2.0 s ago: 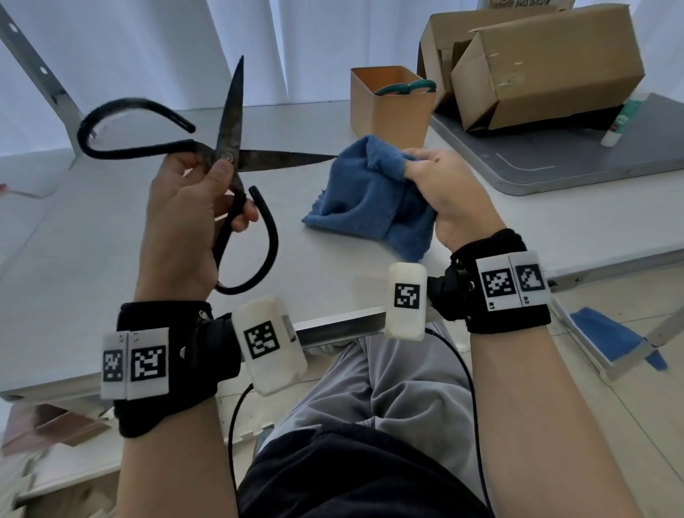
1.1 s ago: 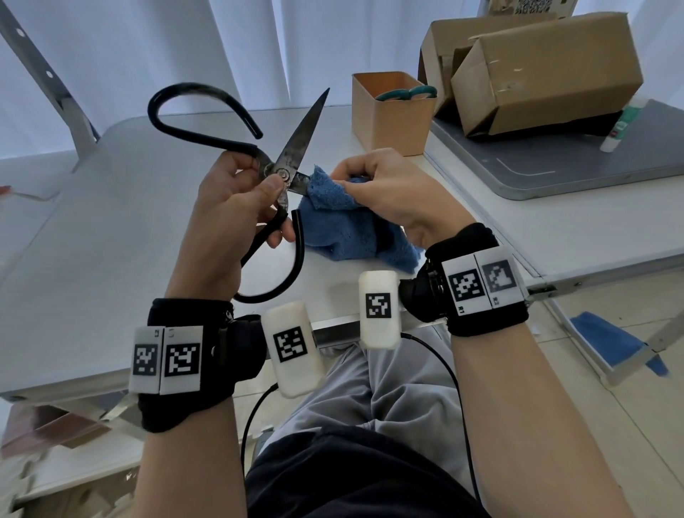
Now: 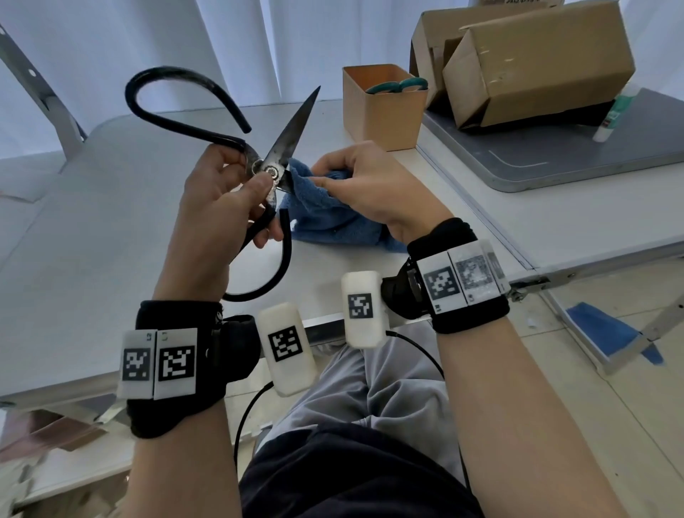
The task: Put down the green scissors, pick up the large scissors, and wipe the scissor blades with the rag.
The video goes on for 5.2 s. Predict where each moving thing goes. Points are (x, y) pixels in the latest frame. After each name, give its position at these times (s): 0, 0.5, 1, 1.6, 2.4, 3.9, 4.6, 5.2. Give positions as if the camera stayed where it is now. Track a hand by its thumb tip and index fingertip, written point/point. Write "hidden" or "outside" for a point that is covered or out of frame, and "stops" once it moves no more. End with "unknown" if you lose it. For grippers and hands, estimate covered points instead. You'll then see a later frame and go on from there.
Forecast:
large black-handled scissors: (271, 172) (215, 157) (235, 132) (274, 108) (288, 119) (229, 120) (235, 124) (249, 130)
blue rag: (331, 216) (355, 211) (360, 206) (354, 207) (354, 207) (354, 207) (351, 192) (361, 165)
left hand: (265, 175)/(261, 167) (212, 158)/(209, 154) (233, 128)/(222, 118) (269, 111)/(257, 106) (287, 137)/(278, 116) (229, 118)/(246, 128) (237, 117)/(253, 132) (252, 129)/(265, 141)
right hand: (306, 178)/(306, 190) (357, 170)/(352, 180) (399, 133)/(379, 113) (342, 119)/(315, 144) (325, 123)/(295, 146) (345, 184)/(327, 184) (353, 148)/(348, 146) (356, 95)/(352, 97)

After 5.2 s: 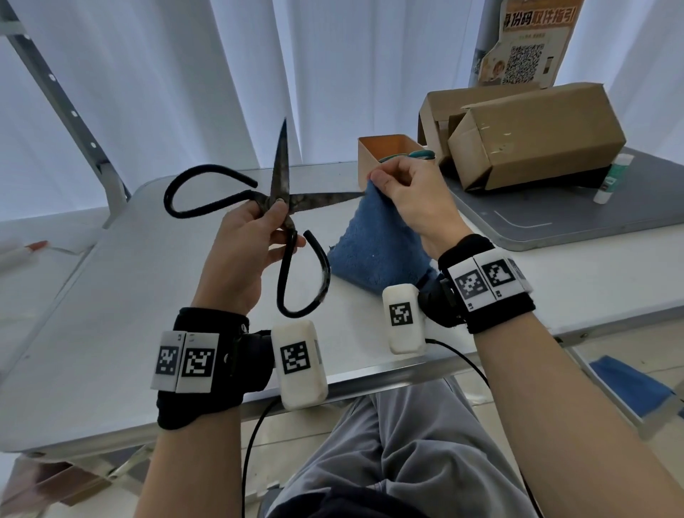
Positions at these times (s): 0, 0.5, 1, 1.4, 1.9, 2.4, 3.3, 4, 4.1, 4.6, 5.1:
large black-handled scissors: (279, 203) (308, 214) (313, 211) (320, 209) (330, 209) (336, 208) (325, 208) (309, 212) (312, 212) (315, 208) (324, 211)
blue rag: (378, 244) (373, 245) (371, 260) (368, 263) (367, 263) (363, 261) (360, 257) (366, 260) (365, 253) (361, 256) (358, 259)
left hand: (282, 203)/(293, 212) (309, 213)/(316, 227) (315, 211)/(323, 217) (319, 212)/(323, 220) (314, 235)/(315, 234) (321, 232)/(322, 234) (316, 229)/(318, 224) (307, 234)/(308, 229) (306, 234)/(308, 230) (312, 231)/(310, 224) (321, 232)/(317, 226)
right hand: (372, 171)/(368, 172) (343, 172)/(334, 181) (320, 222)/(327, 223) (331, 220)/(334, 216) (335, 224)/(338, 224) (331, 224)/(327, 218) (340, 204)/(357, 194) (320, 224)/(325, 205) (334, 207)/(343, 190) (326, 213)/(335, 206) (334, 225)/(350, 205)

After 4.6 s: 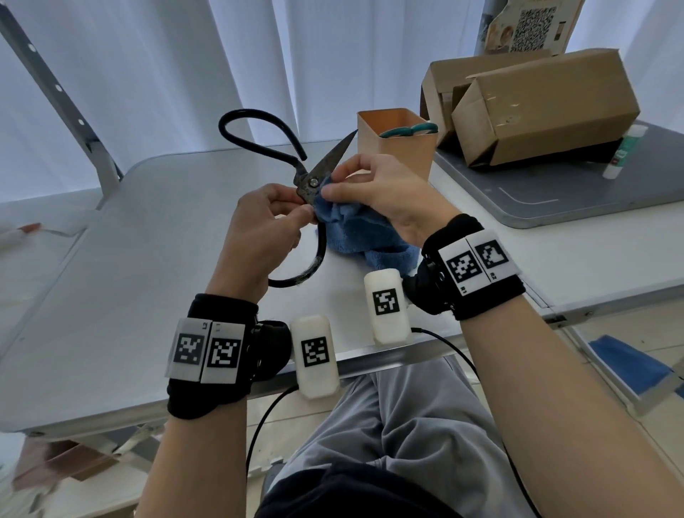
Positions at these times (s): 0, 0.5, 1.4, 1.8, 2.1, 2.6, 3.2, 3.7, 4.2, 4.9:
large black-handled scissors: (312, 183) (321, 186) (323, 186) (322, 188) (319, 187) (320, 193) (325, 195) (300, 191) stops
blue rag: (358, 228) (356, 231) (357, 237) (357, 239) (354, 239) (354, 242) (355, 246) (369, 222) (356, 234) (367, 199)
left hand: (309, 207)/(307, 200) (318, 209)/(314, 202) (319, 204)/(313, 201) (317, 208)/(312, 203) (315, 206)/(310, 201) (314, 211)/(309, 208) (319, 214)/(315, 209) (294, 213)/(291, 206) (301, 209)/(296, 203) (295, 210)/(290, 204)
right hand: (323, 189)/(333, 181) (332, 201)/(348, 180) (329, 206)/(342, 191) (332, 205)/(346, 191) (326, 202)/(348, 194) (332, 210)/(347, 196) (329, 211)/(348, 203) (377, 167)/(375, 168) (340, 196)/(329, 194) (395, 141)/(390, 138)

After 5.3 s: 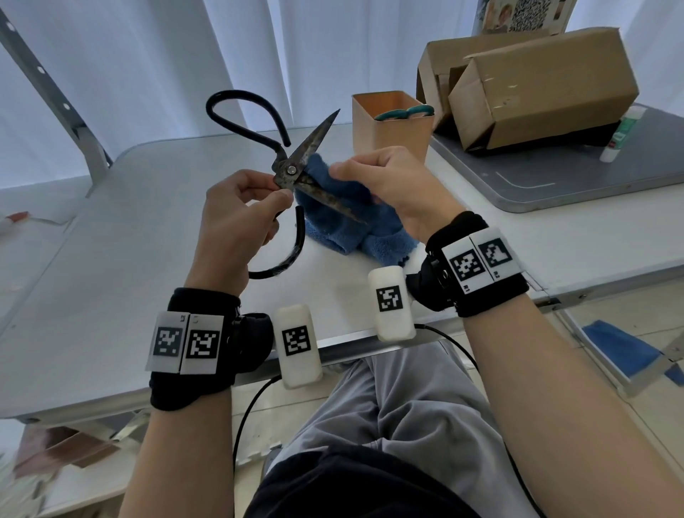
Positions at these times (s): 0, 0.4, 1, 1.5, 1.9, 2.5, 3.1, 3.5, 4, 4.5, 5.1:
large black-handled scissors: (291, 171) (303, 171) (308, 169) (309, 170) (314, 166) (306, 170) (312, 171) (312, 172) (299, 173) (295, 167) (300, 171)
blue rag: (351, 216) (347, 228) (345, 229) (346, 228) (347, 230) (340, 231) stops
left hand: (288, 191)/(282, 186) (301, 192)/(294, 186) (304, 191)/(298, 184) (306, 190)/(301, 184) (309, 188)/(304, 182) (302, 196)/(297, 187) (306, 196)/(302, 189) (305, 196)/(301, 189) (294, 196)/(291, 188) (289, 194)/(286, 185) (295, 196)/(293, 188)
right hand: (334, 167)/(333, 181) (309, 198)/(317, 196) (310, 198)/(336, 201) (321, 194)/(325, 199) (318, 188)/(316, 196) (322, 206)/(323, 200) (319, 203)/(321, 203) (318, 200)/(316, 201) (323, 216)/(321, 212) (315, 208)/(332, 214) (316, 211)/(326, 213)

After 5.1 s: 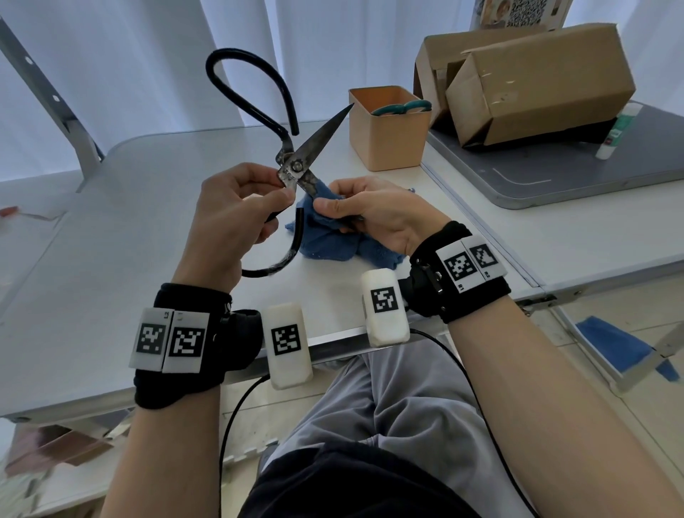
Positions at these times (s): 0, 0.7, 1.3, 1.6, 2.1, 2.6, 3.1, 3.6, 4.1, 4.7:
large black-handled scissors: (296, 166) (286, 164) (275, 163) (266, 157) (254, 158) (258, 159) (260, 161) (285, 171) (297, 174) (292, 174)
blue rag: (336, 231) (336, 232) (334, 232) (336, 230) (336, 230) (336, 230) (335, 229) (338, 220) (341, 234) (344, 242)
left hand: (291, 191)/(288, 183) (282, 192)/(279, 182) (271, 190)/(269, 181) (264, 184)/(261, 174) (253, 182)/(251, 175) (256, 183)/(253, 176) (258, 186)/(256, 179) (279, 193)/(276, 187) (290, 196)/(288, 189) (286, 198)/(282, 190)
right hand: (313, 207)/(322, 209) (318, 209)/(335, 213) (324, 217)/(331, 216) (320, 190)/(335, 203) (357, 196)/(354, 190) (337, 253)/(338, 239) (343, 225)/(342, 214) (321, 174)/(318, 171) (309, 193)/(310, 200) (319, 210)/(317, 215)

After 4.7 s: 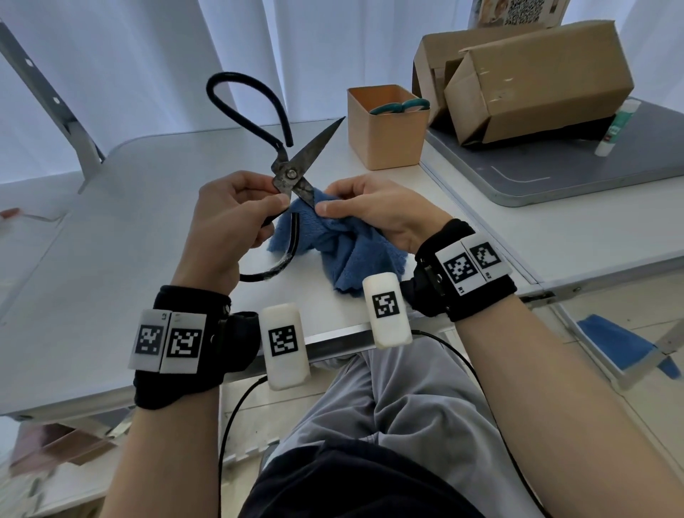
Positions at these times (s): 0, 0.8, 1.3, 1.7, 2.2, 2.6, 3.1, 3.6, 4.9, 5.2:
large black-handled scissors: (291, 173) (271, 165) (257, 160) (286, 166) (288, 164) (210, 138) (239, 147) (244, 150) (289, 156) (296, 159)
blue rag: (342, 240) (345, 244) (351, 238) (331, 222) (340, 232) (357, 238) (339, 215) (328, 204) (326, 222) (328, 223)
left hand: (284, 197)/(281, 189) (269, 191)/(267, 182) (255, 185)/(252, 177) (281, 189)/(279, 183) (284, 190)/(279, 181) (213, 162)/(211, 156) (239, 172)/(238, 165) (244, 173)/(243, 168) (284, 182)/(280, 174) (291, 186)/(288, 180)
right hand: (317, 209)/(315, 214) (318, 210)/(331, 220) (334, 198)/(342, 205) (321, 163)/(314, 179) (311, 195)/(323, 194) (337, 198)/(343, 198) (355, 206)/(341, 197) (341, 242)/(329, 227) (309, 190)/(332, 174) (315, 190)/(338, 172)

